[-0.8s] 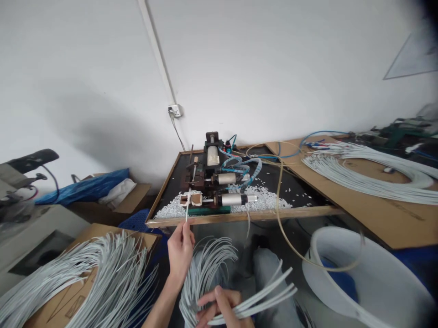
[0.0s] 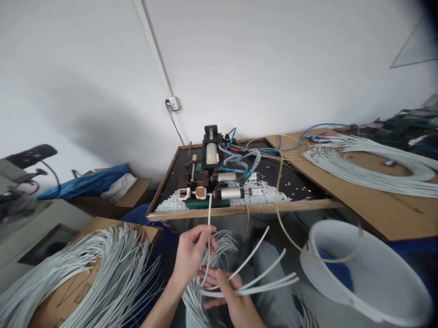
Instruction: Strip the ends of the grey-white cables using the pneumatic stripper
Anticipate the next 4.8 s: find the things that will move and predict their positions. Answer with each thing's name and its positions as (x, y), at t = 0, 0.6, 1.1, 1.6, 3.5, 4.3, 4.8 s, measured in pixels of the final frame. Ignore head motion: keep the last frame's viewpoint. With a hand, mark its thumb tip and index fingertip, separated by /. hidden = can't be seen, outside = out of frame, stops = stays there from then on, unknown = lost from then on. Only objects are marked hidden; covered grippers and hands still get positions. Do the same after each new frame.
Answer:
bunch of grey-white cables: (246, 288) (248, 295) (242, 297) (236, 298) (234, 291) (242, 291) (243, 292)
grey-white cable: (209, 230) (189, 209) (188, 210) (232, 239) hidden hidden hidden
left hand: (210, 225)/(215, 231) (191, 203)/(195, 206) (192, 204)/(196, 208) (222, 249)/(228, 249) (210, 233)/(214, 229) (197, 212)/(199, 214) (191, 207)/(192, 210)
right hand: (219, 269)/(206, 270) (219, 275)/(202, 279) unknown

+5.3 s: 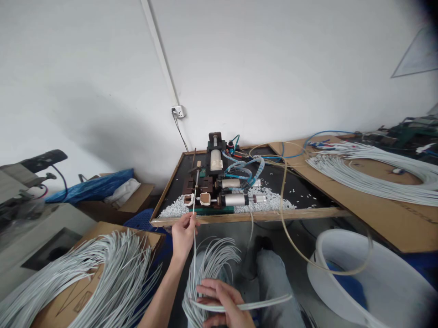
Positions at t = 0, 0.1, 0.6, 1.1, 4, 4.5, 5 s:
bunch of grey-white cables: (250, 306) (250, 306) (248, 302) (243, 290) hidden hidden hidden
grey-white cable: hidden hidden hidden hidden (240, 284) (195, 225) (193, 221)
left hand: (197, 214)/(197, 216) (197, 214)/(198, 217) (195, 219)/(199, 216) (248, 284)/(245, 298) (213, 242)/(213, 234) (197, 215)/(207, 224) unknown
right hand: (220, 283)/(203, 283) (220, 283)/(204, 284) (226, 273)/(205, 292) (210, 299)/(200, 320) (214, 292)/(196, 311) (240, 268)/(231, 264) (269, 274)/(267, 262)

